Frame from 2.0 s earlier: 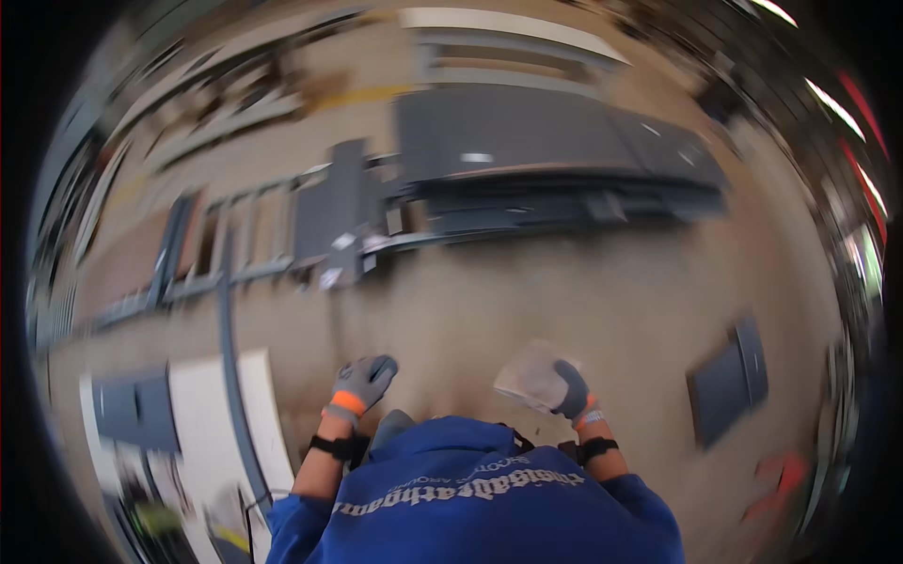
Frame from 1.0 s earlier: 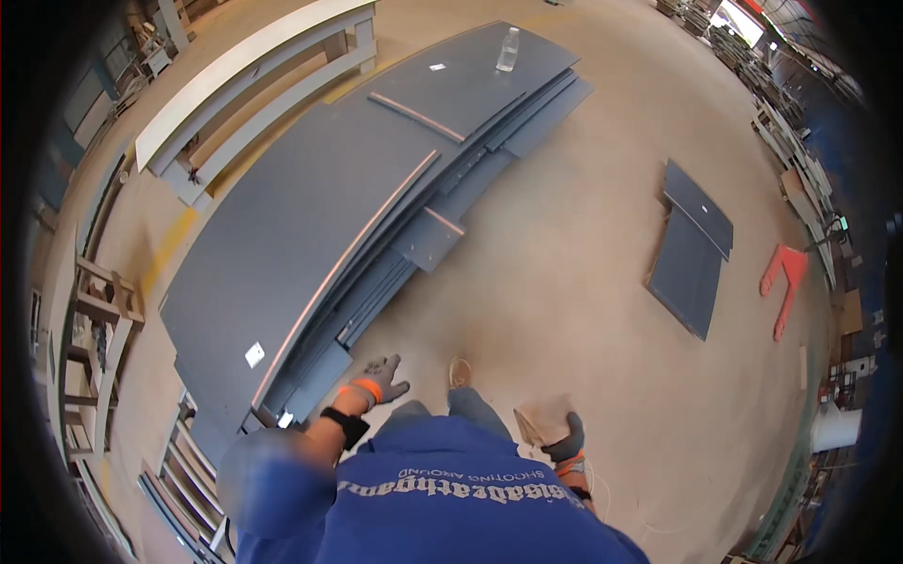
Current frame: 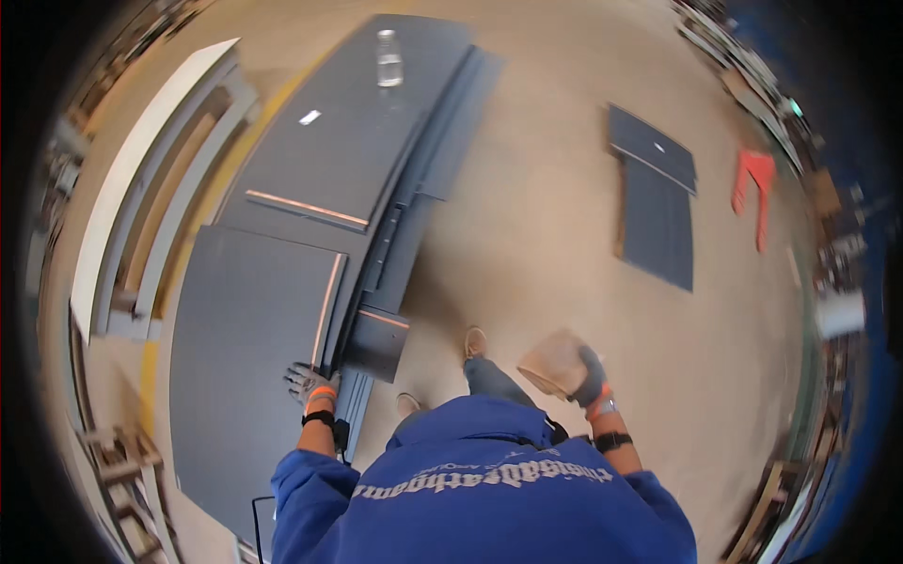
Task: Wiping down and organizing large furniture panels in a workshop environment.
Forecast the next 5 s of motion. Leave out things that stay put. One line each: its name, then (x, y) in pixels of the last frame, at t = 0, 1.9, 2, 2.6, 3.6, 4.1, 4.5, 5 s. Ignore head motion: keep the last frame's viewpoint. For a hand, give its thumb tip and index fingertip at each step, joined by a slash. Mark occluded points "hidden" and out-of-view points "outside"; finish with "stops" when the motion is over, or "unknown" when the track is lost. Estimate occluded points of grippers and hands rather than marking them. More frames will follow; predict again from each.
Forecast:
white wiping cloth: (552, 364) (465, 217) (462, 226) (516, 314) (380, 381) (347, 361) (467, 274) (588, 238)
large dark gray panel: (247, 367) (254, 383) (257, 381) (265, 372) (279, 397) (272, 391) (245, 351) (245, 351)
left hand: (338, 377)/(292, 365) (341, 326)/(326, 333) (340, 336)/(323, 332) (335, 336)/(336, 337) (328, 485)/(341, 478) (317, 481)/(342, 489) (338, 340)/(346, 344) (425, 139)/(397, 144)
right hand: (586, 347)/(564, 341) (472, 206)/(462, 209) (466, 225)/(463, 228) (528, 291)/(511, 297) (367, 343)/(370, 360) (354, 332)/(351, 344) (500, 257)/(478, 261) (623, 222)/(596, 216)

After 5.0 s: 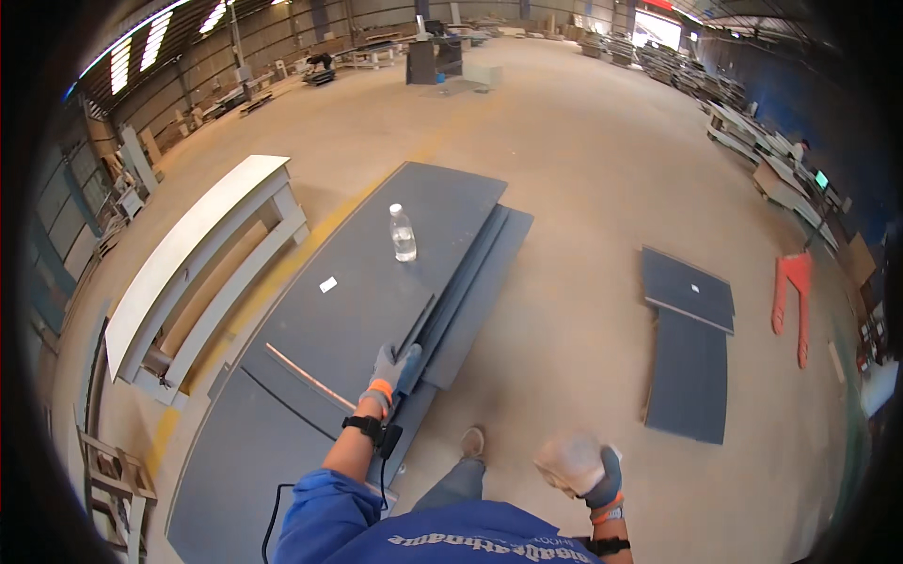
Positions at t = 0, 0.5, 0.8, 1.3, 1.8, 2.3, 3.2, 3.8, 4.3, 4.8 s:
white wiping cloth: (569, 462) (591, 340) (573, 299) (513, 234) (431, 279) (480, 405) (461, 351) (455, 330) (452, 251) (450, 304)
clear plastic bottle: (402, 234) (402, 234) (401, 236) (425, 226) (450, 343) (532, 472) (491, 398) (460, 383) (360, 301) (376, 298)
left hand: (413, 349)/(392, 344) (419, 237)/(382, 244) (418, 236)/(386, 243) (441, 229)/(412, 227) (473, 340)/(425, 360) (547, 469)/(515, 508) (513, 429)/(462, 433) (478, 410)/(431, 416) (377, 294)/(350, 315) (409, 324)/(386, 339)
right hand: (610, 447)/(584, 436) (621, 325)/(601, 323) (602, 277)/(583, 288) (519, 219)/(506, 234) (430, 244)/(412, 283) (451, 374)/(464, 420) (431, 328)/(436, 367) (435, 300)/(427, 340) (458, 221)/(445, 242) (437, 262)/(428, 294)

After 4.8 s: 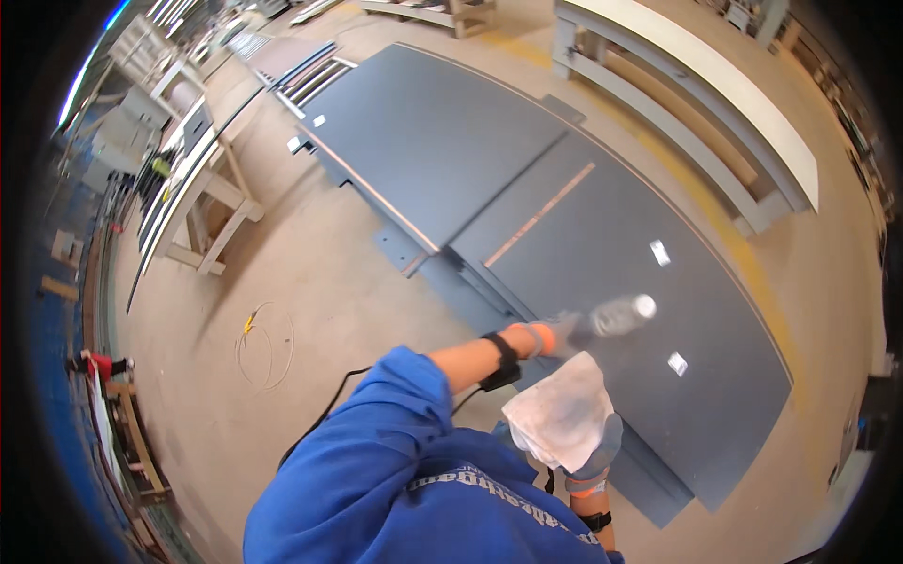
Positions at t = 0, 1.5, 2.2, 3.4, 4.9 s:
white wiping cloth: (559, 412) (401, 174) (509, 208) (462, 72) (397, 49)
large dark gray panel: (430, 134) (400, 109) (441, 233) (441, 233) (409, 155)
left hand: (577, 349)/(572, 317) (351, 181)/(357, 197) (392, 106)/(392, 87) (357, 102)/(355, 87) (301, 142)/(300, 152)
right hand: (616, 414)/(588, 387) (417, 170)/(420, 172) (521, 199)/(516, 215) (442, 78)/(456, 69) (382, 61)/(391, 55)

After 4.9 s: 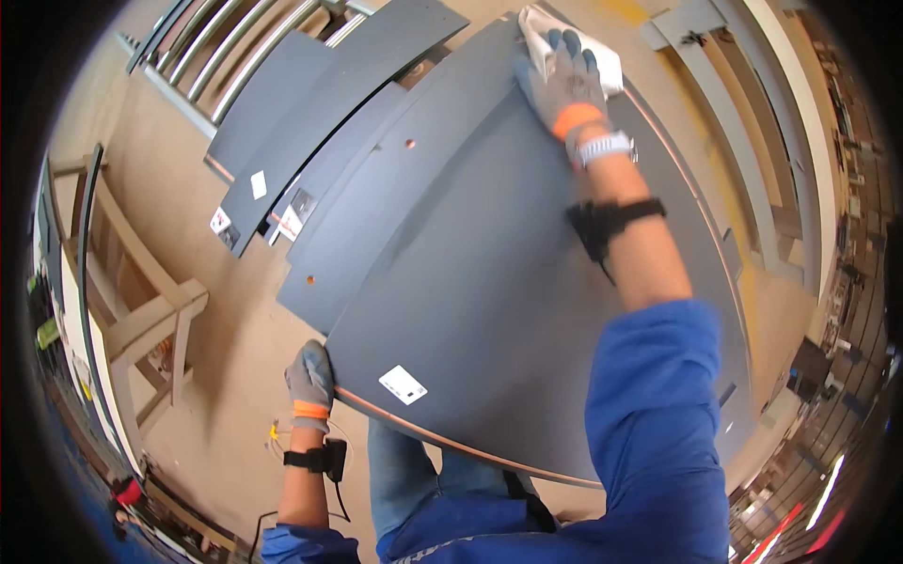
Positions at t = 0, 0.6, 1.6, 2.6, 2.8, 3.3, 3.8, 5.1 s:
white wiping cloth: (570, 51) (430, 181) (515, 446) (574, 459) (617, 465) (628, 463) (711, 368) (728, 312)
large dark gray panel: (529, 289) (539, 295) (508, 278) (600, 307) stops
left hand: (314, 348)/(318, 355) (293, 366)/(332, 361) (287, 308)/(298, 294) (594, 426)/(626, 408) (591, 429)/(624, 411) (578, 440)/(608, 410) (632, 379)/(659, 347) (644, 370)/(652, 327)
right hand: (513, 71)/(528, 47) (399, 241)/(399, 200) (479, 449)/(501, 435) (559, 462)/(578, 453) (613, 451)/(621, 453) (626, 442)/(633, 445) (704, 359)/(717, 356) (713, 291)/(722, 283)

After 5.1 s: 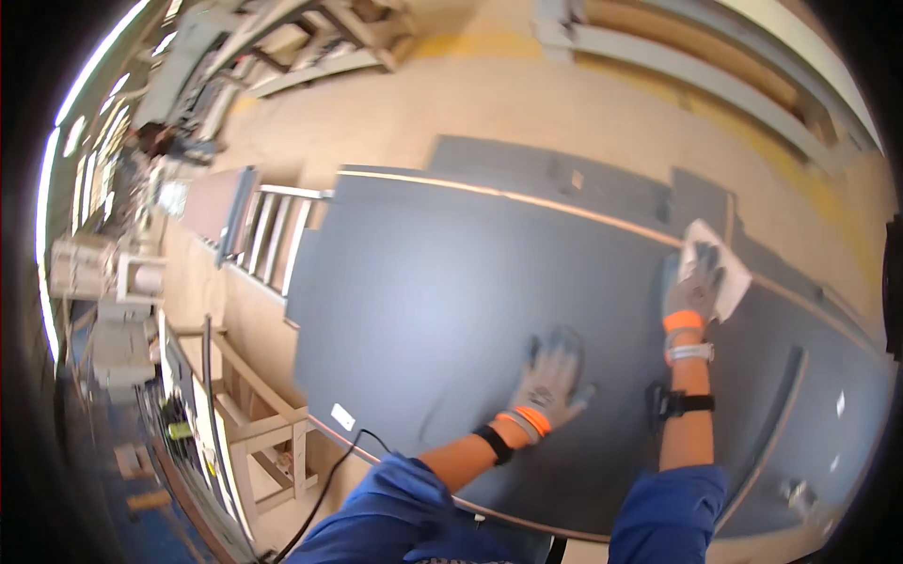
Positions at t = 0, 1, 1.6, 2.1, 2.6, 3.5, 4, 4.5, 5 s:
white wiping cloth: (715, 269) (595, 522) outside outside outside outside outside outside (664, 529)
large dark gray panel: (494, 331) (494, 331) (547, 365) (543, 488) (625, 171) (544, 291) (555, 354) (586, 370) (585, 346)
left hand: (587, 393)/(571, 341) (484, 478)/(500, 460) (482, 487)/(493, 472) outside unknown
right hand: (669, 259)/(688, 240) (635, 554)/(619, 516) outside outside outside outside outside outside (661, 505)/(674, 510)

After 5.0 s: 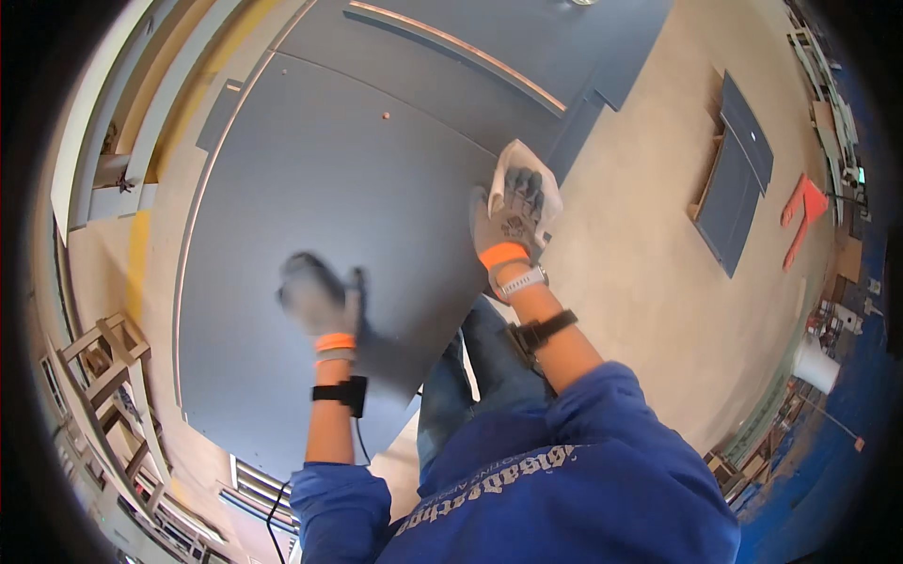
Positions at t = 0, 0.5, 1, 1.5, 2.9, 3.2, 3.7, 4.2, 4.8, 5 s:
white wiping cloth: (525, 186) (423, 125) (302, 54) (305, 55) (209, 189) (235, 124) (221, 171) (198, 230) (180, 320) (182, 304)
left hand: (367, 281)/(312, 255) (332, 289)/(279, 270) (345, 292)/(289, 268) (359, 305)/(299, 278) (361, 293)/(302, 273) (361, 293)/(308, 273) (302, 335)/(264, 341) (264, 399)/(245, 414) (288, 461)/(282, 471) (289, 461)/(283, 471)
right hand: (477, 193)/(507, 170) (385, 155)/(397, 131) (269, 94)/(277, 58) (274, 91)/(286, 59) (210, 209)/(191, 195) (213, 157)/(205, 142) (214, 214)/(203, 185) (196, 267)/(189, 246) (180, 344)/(178, 333) (187, 330)/(173, 304)

